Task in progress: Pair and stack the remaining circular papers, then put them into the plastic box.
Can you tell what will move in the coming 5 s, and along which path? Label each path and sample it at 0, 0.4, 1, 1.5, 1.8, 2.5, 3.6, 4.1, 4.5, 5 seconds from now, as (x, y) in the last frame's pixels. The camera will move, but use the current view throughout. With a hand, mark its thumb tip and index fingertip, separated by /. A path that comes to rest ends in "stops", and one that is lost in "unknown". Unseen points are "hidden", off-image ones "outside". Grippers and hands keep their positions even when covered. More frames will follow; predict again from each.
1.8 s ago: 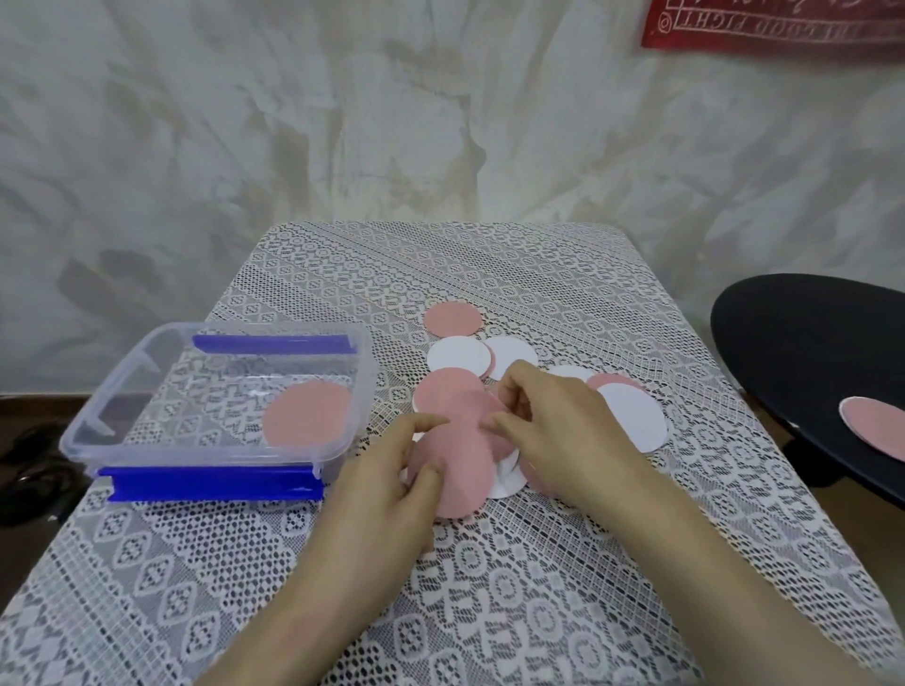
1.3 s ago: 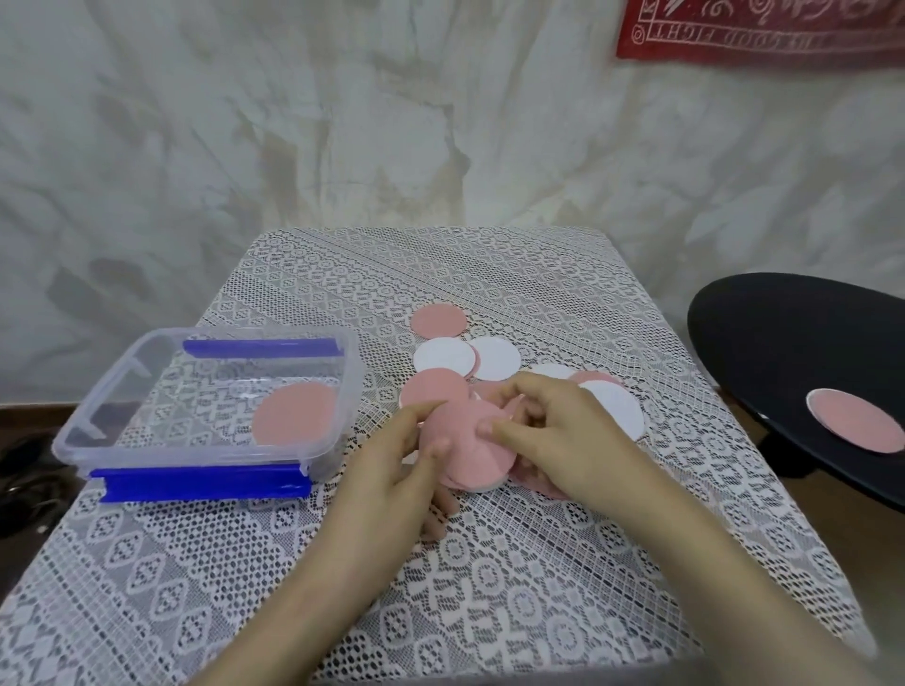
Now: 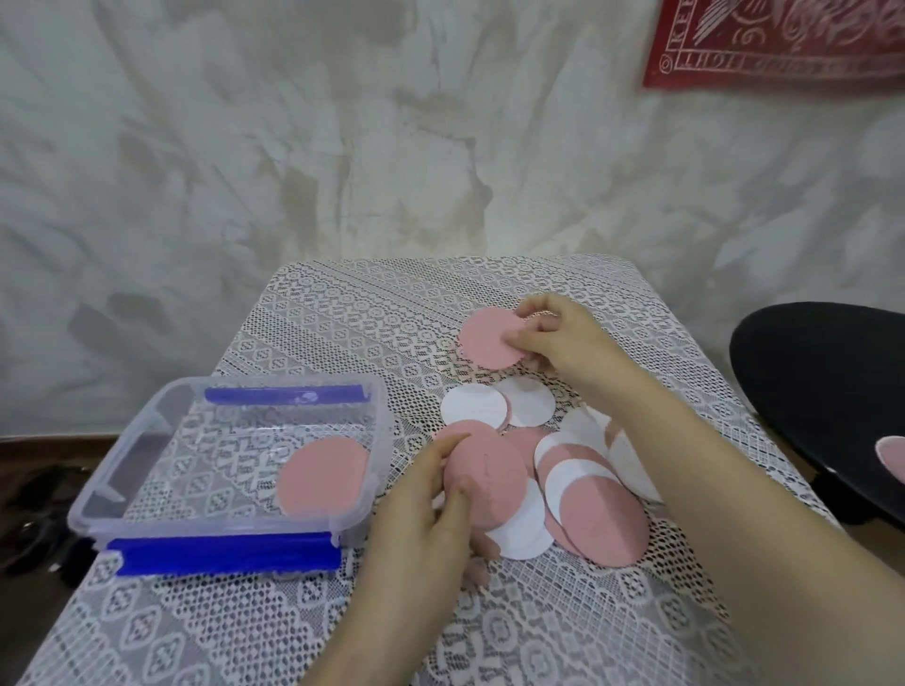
pink paper circle: (485, 480) (485, 530) hidden hidden hidden hidden hidden hidden hidden hidden
pink paper circle: (493, 338) (531, 454) (502, 567) (514, 570) (512, 572) (350, 562) (205, 453) (199, 471) (213, 462) (215, 462)
left hand: (464, 473)/(494, 437) (443, 505)/(475, 484) (486, 566)/(500, 519) (484, 566)/(502, 553) (481, 564)/(489, 570) (327, 549)/(333, 532) (112, 464)/(103, 406) (113, 470)/(104, 413) (116, 479)/(101, 417) (150, 461)/(145, 429)
right hand: (506, 340)/(516, 324) (555, 448)/(553, 436) (529, 558)/(554, 558) (535, 561)/(556, 586) (527, 565)/(558, 589) (397, 546)/(386, 556) (218, 422)/(238, 430) (211, 492)/(220, 457) (236, 478)/(239, 448) (211, 443)/(238, 417)

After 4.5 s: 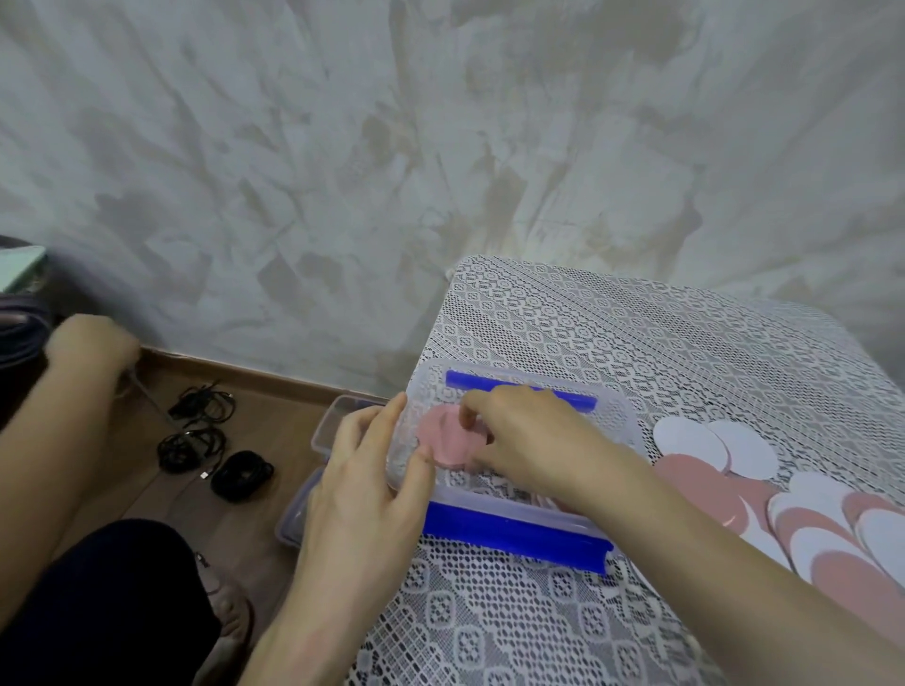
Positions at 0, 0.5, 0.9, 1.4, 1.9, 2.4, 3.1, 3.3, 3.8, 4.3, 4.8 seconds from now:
pink paper circle: (900, 616) (900, 616) (900, 616) (900, 616) (900, 616) (900, 616) (887, 599) (882, 593) (865, 611) (823, 579) (821, 574)
left hand: (426, 440)/(407, 381) (441, 429)/(426, 397) (446, 453)/(414, 435) (744, 470)/(702, 429) (801, 558)/(772, 527) (800, 579)/(782, 532) (783, 568)/(758, 522) (781, 553)/(761, 520) (834, 579)/(826, 574) (790, 547)/(796, 554) (770, 533)/(796, 525)
right hand: (472, 456)/(473, 428) (494, 425)/(500, 404) (603, 451)/(599, 428) (786, 491)/(777, 442) (862, 559)/(844, 522) (840, 605)/(850, 538) (835, 582)/(866, 552) (853, 562)/(879, 568) (845, 586)/(852, 607) (837, 557)/(850, 575) (842, 584)/(838, 512)

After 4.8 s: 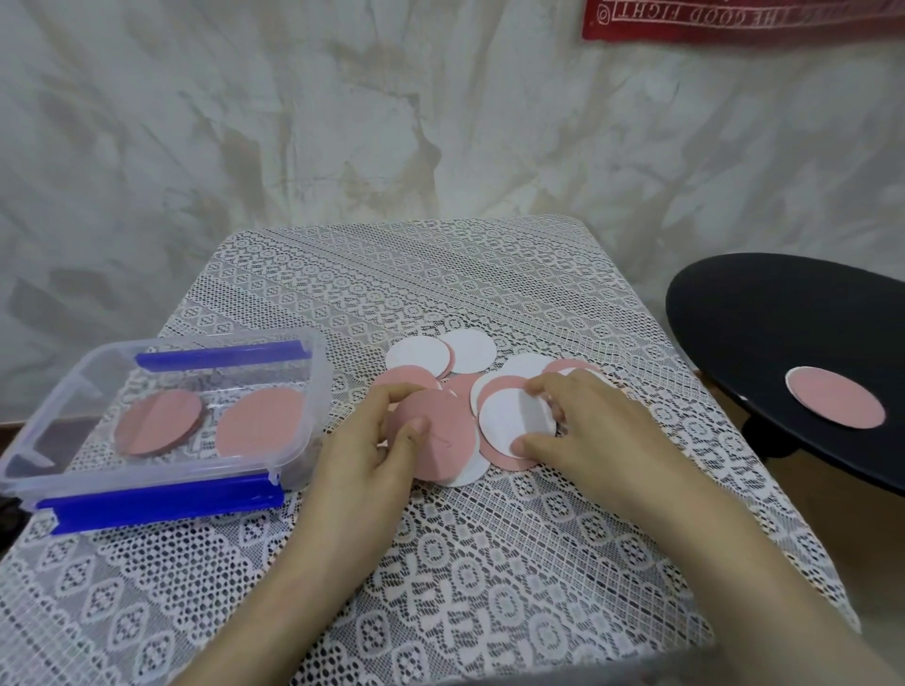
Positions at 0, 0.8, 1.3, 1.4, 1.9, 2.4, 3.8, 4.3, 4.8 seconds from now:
white paper circle: (516, 421) (516, 382) (454, 440) (451, 439) (436, 430) (442, 431) hidden hidden hidden
white paper circle: (586, 397) (586, 397) (586, 397) (586, 397) (582, 397) (577, 397) (488, 493) (481, 481) (488, 486)
left hand: (420, 415)/(435, 401) (402, 425)/(430, 391) (446, 433)/(454, 399) (439, 431)/(453, 402) (422, 418)/(441, 393) (426, 420)/(445, 393) (471, 477)/(484, 462) (477, 482)/(488, 448) (467, 486)/(478, 477)
right hand: (510, 441)/(521, 381) (537, 369)/(534, 391) (473, 420)/(474, 424) (468, 420)/(480, 427) (523, 409)/(528, 384) (552, 404)/(561, 360) (492, 482)/(495, 472) (484, 487)/(508, 501) (492, 490)/(516, 497)

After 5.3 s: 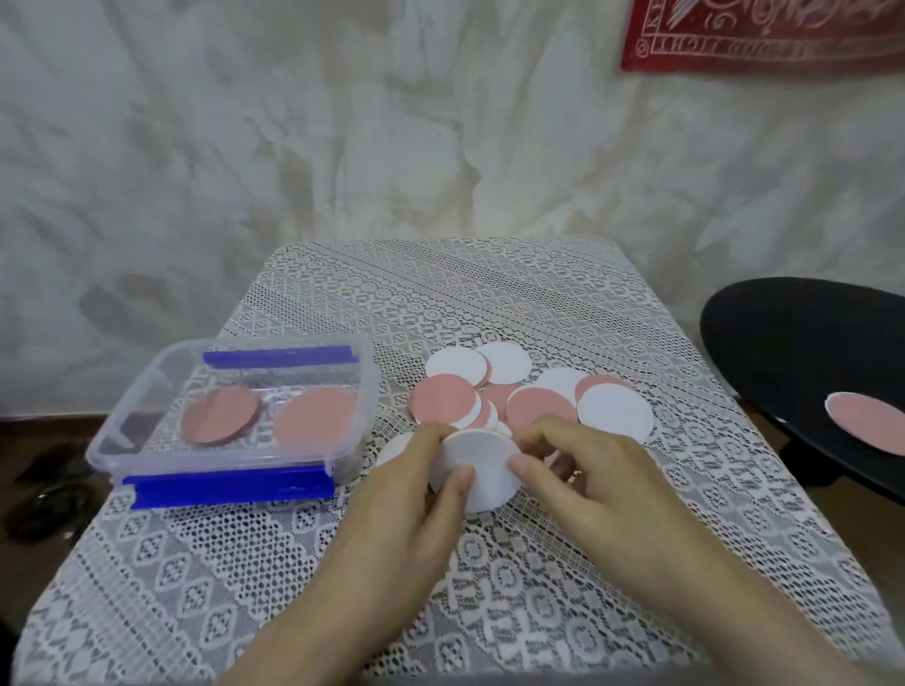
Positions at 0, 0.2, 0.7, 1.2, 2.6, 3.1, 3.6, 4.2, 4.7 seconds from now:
white paper circle: (477, 470) (434, 469) (313, 437) (193, 405) (210, 409) stops
pink paper circle: (542, 414) (542, 414) (542, 414) (542, 414) (542, 414) (542, 414) (542, 414) (560, 386) (515, 435)
left hand: (477, 468)/(480, 454) (432, 464)/(440, 447) (229, 437)/(232, 415) (114, 424)/(103, 378) (188, 393)/(171, 370) (396, 374)/(375, 350) (515, 410)/(500, 410) (514, 416)/(503, 406) (513, 418)/(503, 423)
right hand: (512, 460)/(507, 475) (477, 452)/(466, 456) (357, 421)/(353, 427) (215, 377)/(218, 374) (224, 388)/(251, 368) (414, 364)/(428, 338) (534, 413)/(540, 392) (567, 377)/(589, 393) (536, 427)/(524, 430)

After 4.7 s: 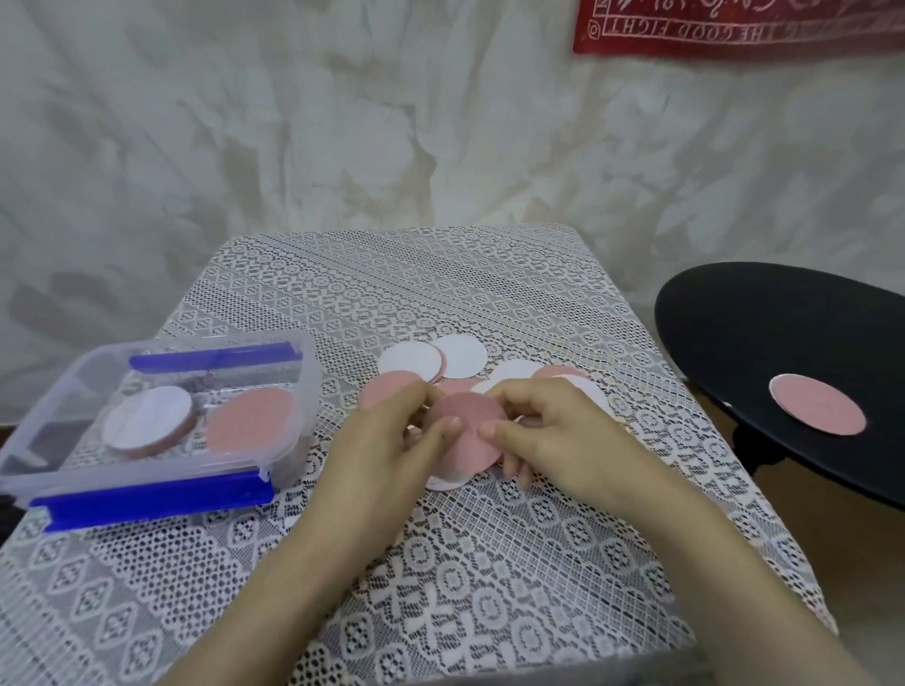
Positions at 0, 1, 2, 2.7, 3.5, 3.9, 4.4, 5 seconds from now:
pink paper circle: (492, 432) (483, 431) (432, 420) hidden hidden hidden hidden hidden
white paper circle: hidden hidden (511, 375) (492, 449) (496, 447) (411, 453) (240, 431) (149, 427)
left hand: (461, 416)/(452, 421) (429, 405)/(464, 398) (416, 406)/(432, 383) (483, 438)/(501, 421) (489, 440)/(491, 439) (406, 440)/(411, 427) (115, 437)/(113, 424) (13, 426)/(16, 372)
right hand: (487, 424)/(475, 428) (493, 405)/(496, 411) (517, 357)/(526, 382) (508, 447)/(525, 451) (512, 441)/(533, 463) (445, 441)/(443, 450) (263, 414)/(253, 405) (155, 395)/(154, 381)

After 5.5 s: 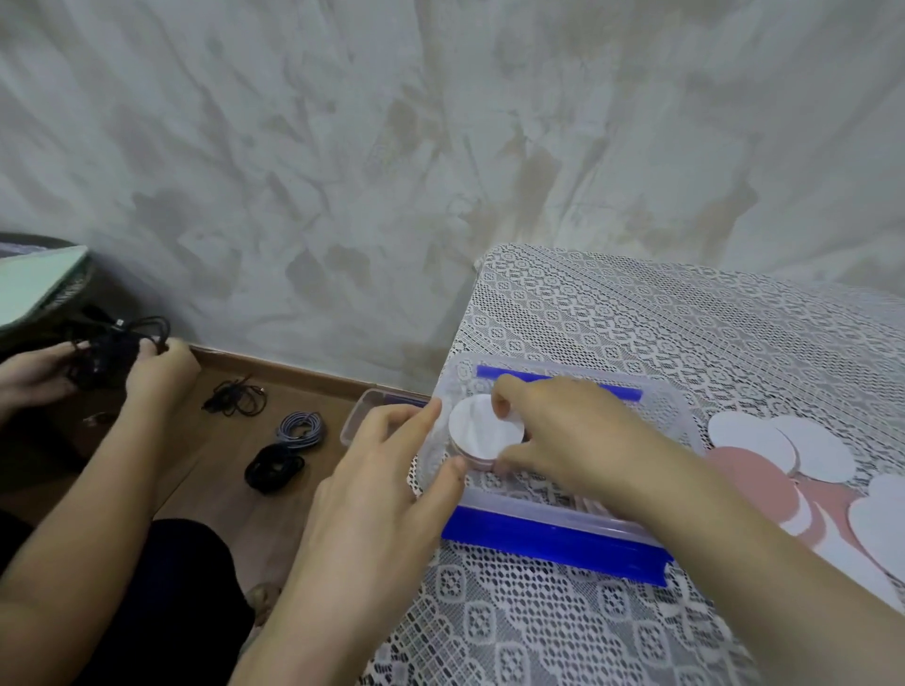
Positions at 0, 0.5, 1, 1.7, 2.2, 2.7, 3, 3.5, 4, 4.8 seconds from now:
white paper circle: outside outside outside outside outside outside outside outside (874, 563) (848, 546)
left hand: (529, 487)/(503, 394) (477, 443)/(454, 390) (642, 446)/(625, 411) (882, 540)/(856, 510) (883, 581)/(829, 519) outside/(845, 543) outside/(869, 542) outside (890, 558)/(897, 554) (864, 528)/(878, 521)
right hand: (490, 457)/(500, 407) (497, 437)/(504, 400) (744, 448)/(737, 404) outside outside outside outside outside outside outside

